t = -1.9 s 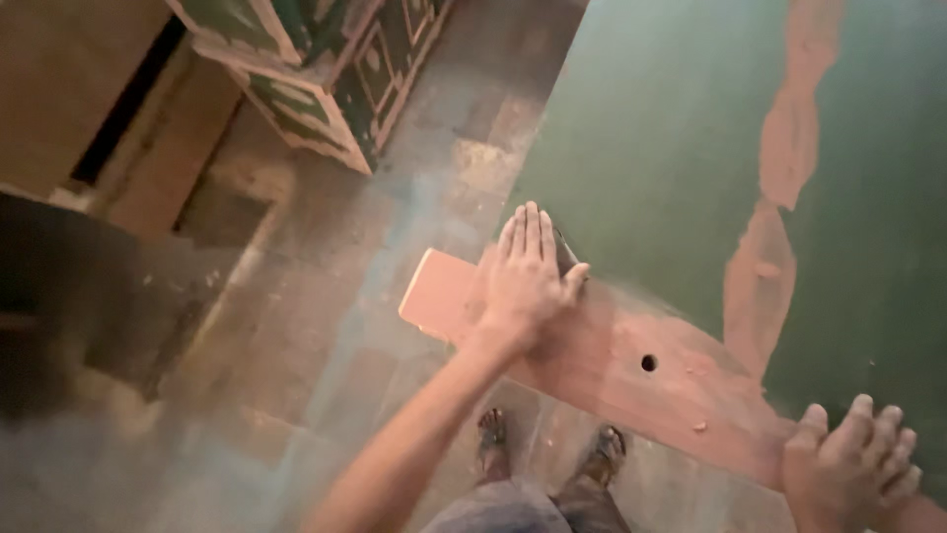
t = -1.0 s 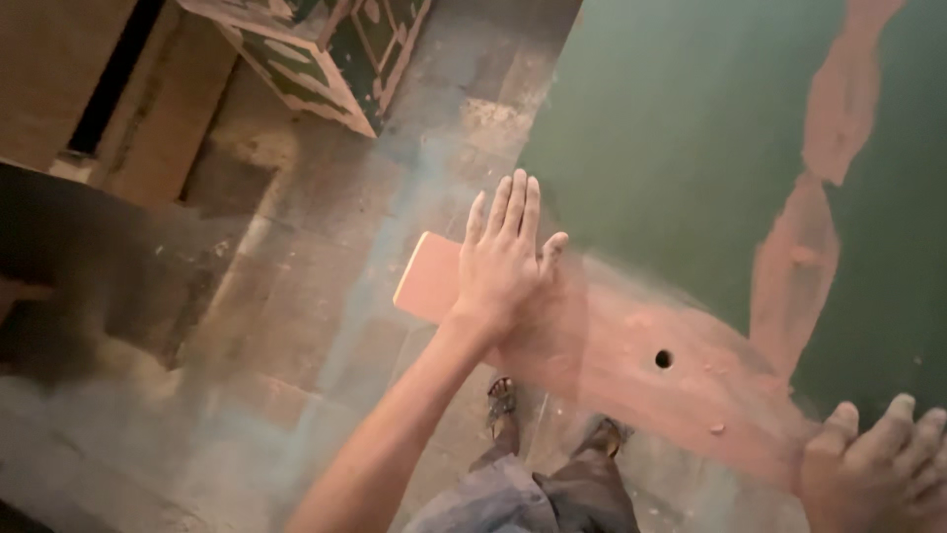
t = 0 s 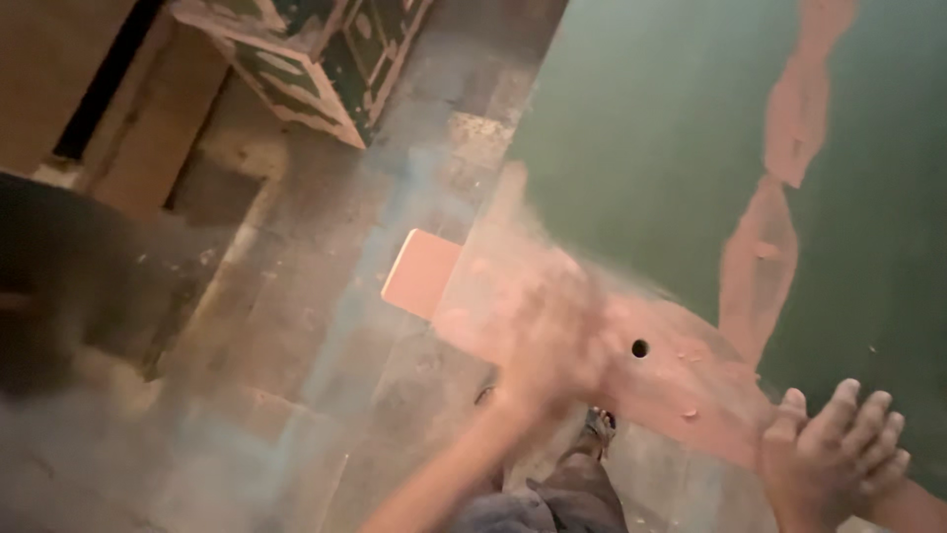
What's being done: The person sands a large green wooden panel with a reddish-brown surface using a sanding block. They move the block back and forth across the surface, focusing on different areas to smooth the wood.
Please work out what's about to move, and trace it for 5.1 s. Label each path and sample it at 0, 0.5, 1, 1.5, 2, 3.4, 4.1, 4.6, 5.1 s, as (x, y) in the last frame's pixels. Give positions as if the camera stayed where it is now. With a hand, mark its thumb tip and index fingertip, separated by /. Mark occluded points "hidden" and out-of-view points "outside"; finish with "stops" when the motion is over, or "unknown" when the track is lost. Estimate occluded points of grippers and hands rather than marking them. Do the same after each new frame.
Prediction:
dark grey sandpaper block: hidden (553, 349) (599, 326) (638, 339) (677, 341) (787, 382) (533, 309) (623, 277) (741, 297)
left hand: (614, 352)/(588, 288) (532, 394)/(554, 364) (581, 391)/(585, 335) (570, 409)/(572, 362) (518, 389)/(517, 345) (510, 420)/(506, 350) (512, 422)/(501, 341) (525, 432)/(505, 357) (529, 440)/(525, 358)
right hand: (797, 410)/(848, 408) (744, 396)/(775, 370) (597, 427)/(608, 360) (637, 411)/(643, 349) (620, 399)/(652, 320) (714, 392)/(764, 343) (505, 367)/(505, 320) (600, 314)/(607, 278) (680, 314)/(695, 278)

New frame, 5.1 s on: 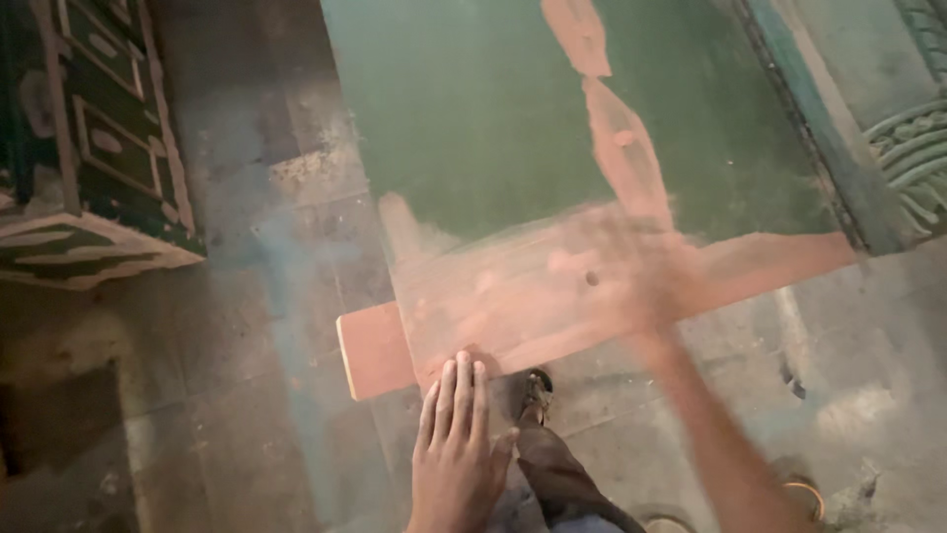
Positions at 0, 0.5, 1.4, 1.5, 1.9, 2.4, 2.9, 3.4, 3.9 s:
dark grey sandpaper block: (614, 232) (692, 224) (619, 230) (488, 303) (494, 288) (483, 313) (548, 235) (477, 312) (500, 307)
left hand: (509, 430)/(474, 366) (511, 427)/(484, 365) (503, 426)/(465, 372) (492, 417)/(448, 369) (477, 411)/(430, 362) (470, 405)/(423, 357) (474, 411)/(435, 354) (480, 397)/(434, 340) (460, 406)/(426, 345)
right hand: (576, 266)/(574, 231) (613, 247)/(621, 209) (509, 315)/(505, 274) (470, 354)/(463, 304) (470, 333)/(461, 293) (449, 357)/(444, 304) (493, 288)/(503, 255) (460, 357)/(458, 307) (470, 355)/(477, 302)

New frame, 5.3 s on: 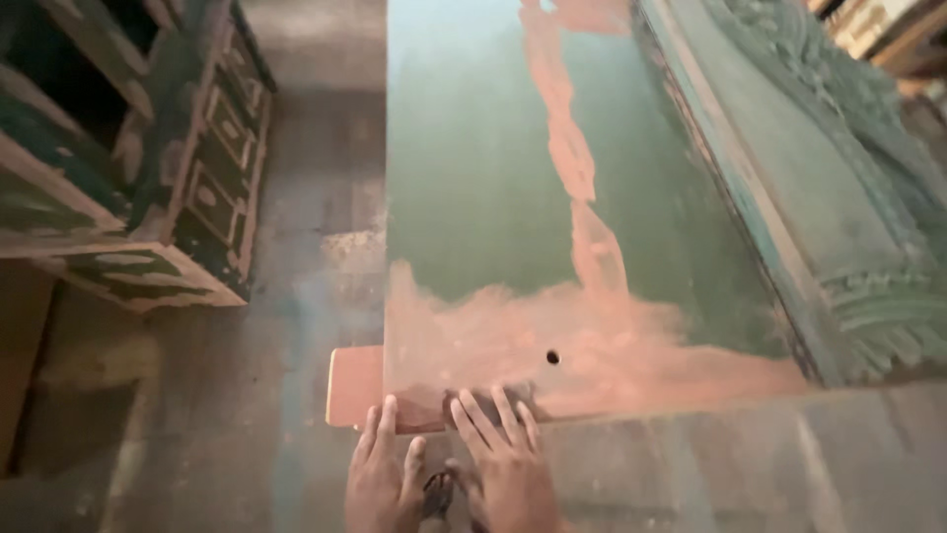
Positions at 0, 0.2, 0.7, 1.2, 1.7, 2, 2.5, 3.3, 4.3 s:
dark grey sandpaper block: (490, 406) (460, 410) (423, 387) (414, 359) (474, 360) (431, 374) (445, 380) (426, 335) (468, 366)
left hand: (417, 446)/(386, 405) (416, 446)/(390, 408) (410, 437)/(382, 393) (402, 451)/(377, 405) (386, 437)/(368, 394) (400, 434)/(388, 392) (405, 444)/(394, 399) (396, 436)/(376, 391) (393, 431)/(371, 384)
right hand: (458, 475)/(453, 408) (435, 456)/(426, 402) (408, 443)/(402, 392) (390, 408)/(377, 355) (465, 405)/(442, 351) (418, 425)/(410, 367) (432, 435)/(422, 378) (406, 392)/(400, 331) (447, 427)/(442, 358)

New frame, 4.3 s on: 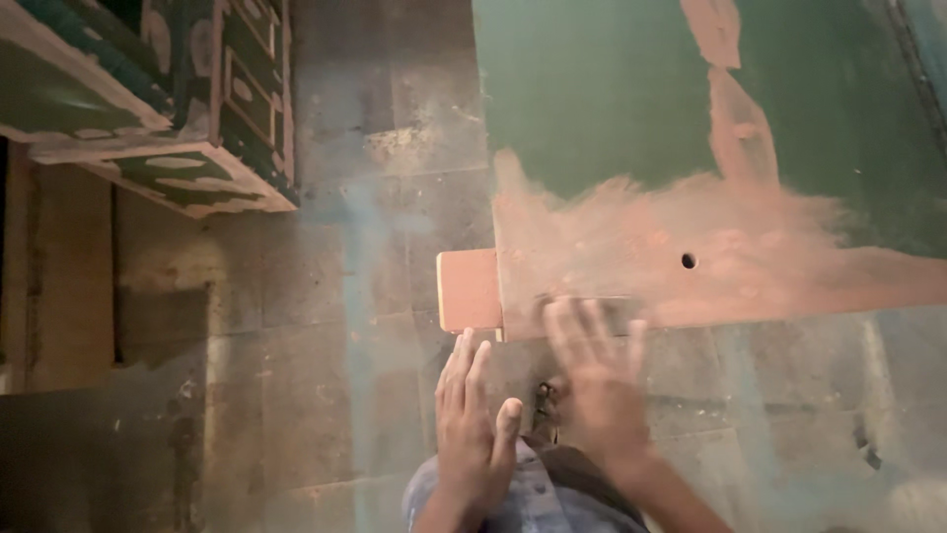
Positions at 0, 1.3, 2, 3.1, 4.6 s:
dark grey sandpaper block: (586, 315) (601, 341) (820, 276) (691, 281) (540, 288)
left hand: (512, 395)/(479, 340) (591, 427)/(556, 356) (591, 426)/(559, 360) (599, 431)/(574, 359) (566, 408)/(544, 357)
right hand: (561, 381)/(557, 307) (566, 403)/(573, 345) (749, 288)/(785, 241) (630, 298)/(651, 268) (523, 342)/(522, 292)

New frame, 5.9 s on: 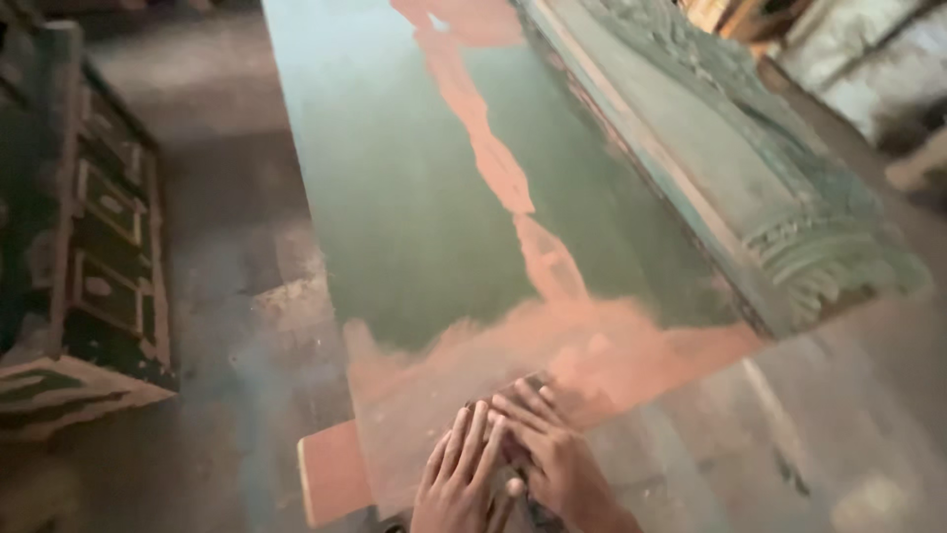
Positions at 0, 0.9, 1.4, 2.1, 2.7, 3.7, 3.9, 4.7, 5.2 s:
dark grey sandpaper block: (506, 401) (510, 351) (547, 337) (694, 309) (628, 313) (625, 317) (621, 316) (606, 312) (667, 298)
left hand: (515, 475)/(491, 416) (552, 374)/(511, 342) (604, 346)/(552, 317) (747, 357)/(695, 300) (649, 333)/(610, 294) (647, 355)/(624, 302) (610, 339)/(614, 296) (638, 337)/(603, 303) (694, 318)/(667, 283)
right hand: (510, 445)/(495, 411) (725, 285)/(728, 269) (728, 281)/(731, 266) (729, 278)/(730, 266) (726, 277)/(729, 259) (720, 279)/(725, 261) (718, 280)/(724, 261) (707, 270)/(723, 268) (717, 263)/(724, 266)

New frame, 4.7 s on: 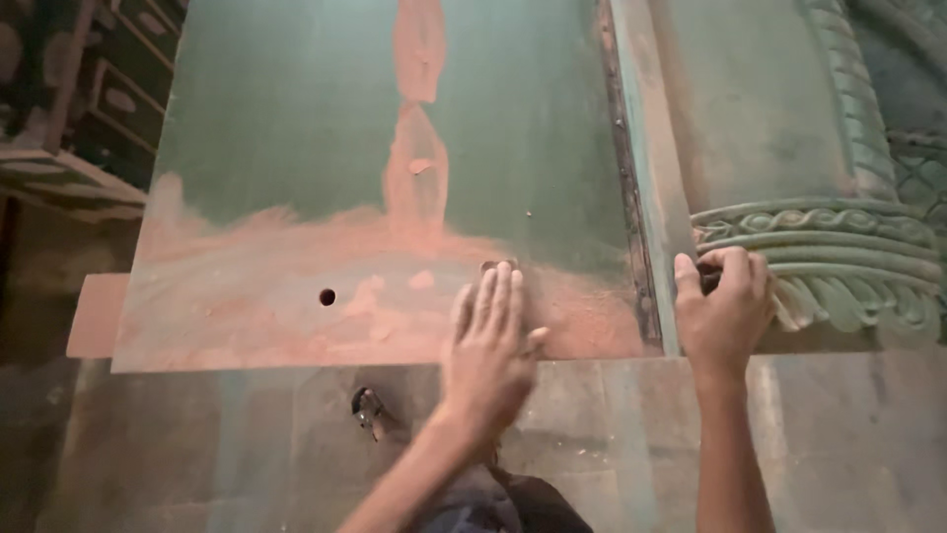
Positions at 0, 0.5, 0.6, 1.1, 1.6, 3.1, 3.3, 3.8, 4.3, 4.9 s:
dark grey sandpaper block: (500, 287) (595, 289) (504, 267) (623, 314) (567, 330) (548, 400) (577, 411) (596, 372) hidden hidden
left hand: (532, 329)/(503, 275) (620, 325)/(604, 269) (525, 303)/(509, 259) (662, 351)/(629, 290) (569, 392)/(558, 330) (517, 410)/(520, 395) (498, 428)/(505, 407) (447, 413)/(455, 395) (445, 414)/(451, 391) (454, 435)/(469, 385)
right hand: (683, 265)/(708, 268) (693, 259)/(705, 265) (696, 262)/(707, 268) (693, 262)/(704, 270) (703, 256)/(712, 265) (539, 431)/(569, 376) (560, 431)/(582, 389) (589, 425)/(593, 352) (592, 404)/(613, 355) (528, 438)/(526, 379)

